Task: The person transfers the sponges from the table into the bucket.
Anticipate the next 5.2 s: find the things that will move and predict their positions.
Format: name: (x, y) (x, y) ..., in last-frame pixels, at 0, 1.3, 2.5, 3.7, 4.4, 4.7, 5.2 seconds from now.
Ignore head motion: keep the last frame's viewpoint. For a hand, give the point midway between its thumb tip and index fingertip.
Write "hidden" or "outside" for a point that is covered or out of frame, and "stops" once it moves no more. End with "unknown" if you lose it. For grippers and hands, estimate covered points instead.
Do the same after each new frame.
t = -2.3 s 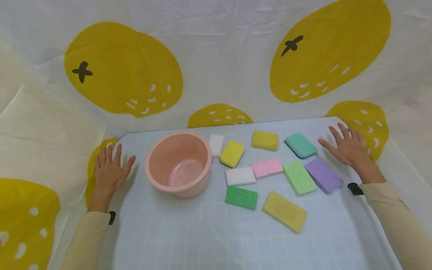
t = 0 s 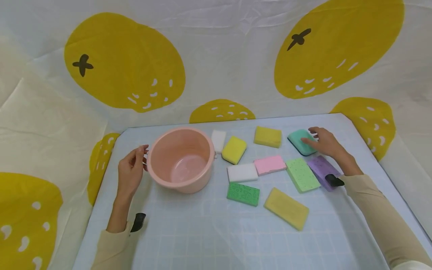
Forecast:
teal sponge: (302, 142) (303, 142) (298, 135) (269, 123) (243, 120) (231, 121) (209, 127)
left hand: (143, 147) (150, 157) stops
right hand: (308, 134) (310, 138) (306, 130) (276, 117) (251, 113) (238, 114) (215, 121)

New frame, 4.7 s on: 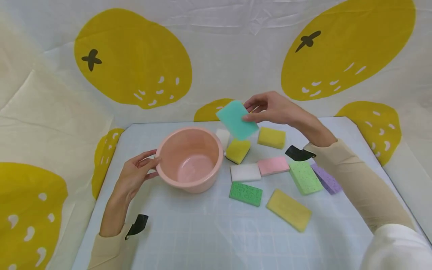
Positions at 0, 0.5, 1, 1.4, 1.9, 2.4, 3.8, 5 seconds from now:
teal sponge: (238, 121) (216, 126) (198, 138) (190, 150) (188, 164) (190, 171) (194, 173) (197, 174)
right hand: (245, 114) (222, 120) (203, 131) (193, 143) (189, 157) (189, 167) (189, 165) (200, 148)

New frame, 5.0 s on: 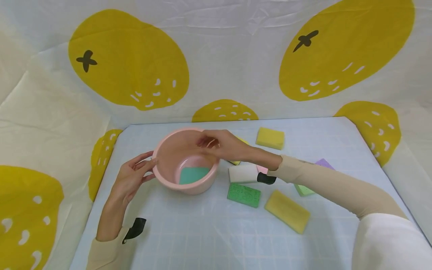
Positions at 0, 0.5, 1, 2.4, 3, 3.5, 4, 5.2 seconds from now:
large pale yellow sponge: (288, 211) (288, 211) (288, 211) (288, 211) (288, 211) (288, 211) (289, 212) (277, 200)
right hand: (196, 150) (215, 143) (238, 147) (274, 178) (276, 195) (277, 198) (278, 198) (274, 184)

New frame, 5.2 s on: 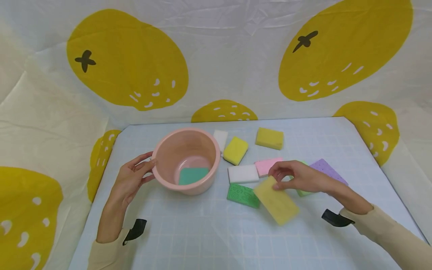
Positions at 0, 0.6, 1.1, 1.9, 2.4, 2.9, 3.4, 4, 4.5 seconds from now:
large pale yellow sponge: (276, 200) (267, 193) (256, 185) (233, 164) (217, 153) (203, 148) (191, 150) (186, 163) (186, 169)
right hand: (273, 185) (264, 176) (255, 167) (235, 144) (221, 134) (207, 129) (194, 133) (183, 147) (181, 155)

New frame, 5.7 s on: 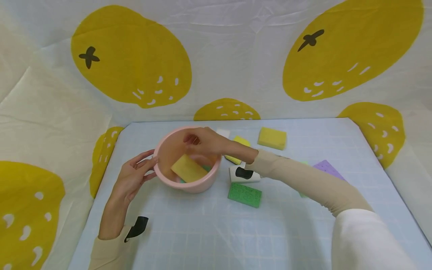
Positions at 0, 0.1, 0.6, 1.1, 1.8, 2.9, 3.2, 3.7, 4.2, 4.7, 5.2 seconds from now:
right hand: (183, 147) (186, 145) (199, 137) (214, 131) (238, 130) (263, 129) (268, 129) (275, 129) (275, 133) stops

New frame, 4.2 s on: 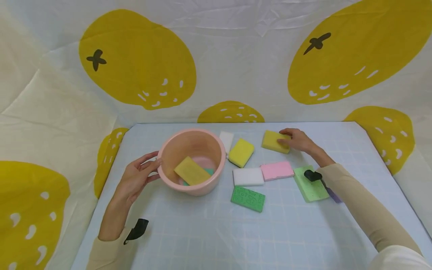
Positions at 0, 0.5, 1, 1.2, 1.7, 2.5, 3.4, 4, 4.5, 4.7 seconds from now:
mustard yellow sponge: (276, 142) (277, 143) (279, 146) (278, 146) (275, 141) (271, 133) (247, 129) (225, 129) (207, 133) (201, 137)
right hand: (279, 136) (280, 138) (281, 138) (282, 138) (281, 135) (274, 125) (256, 119) (237, 118) (218, 125) (211, 129)

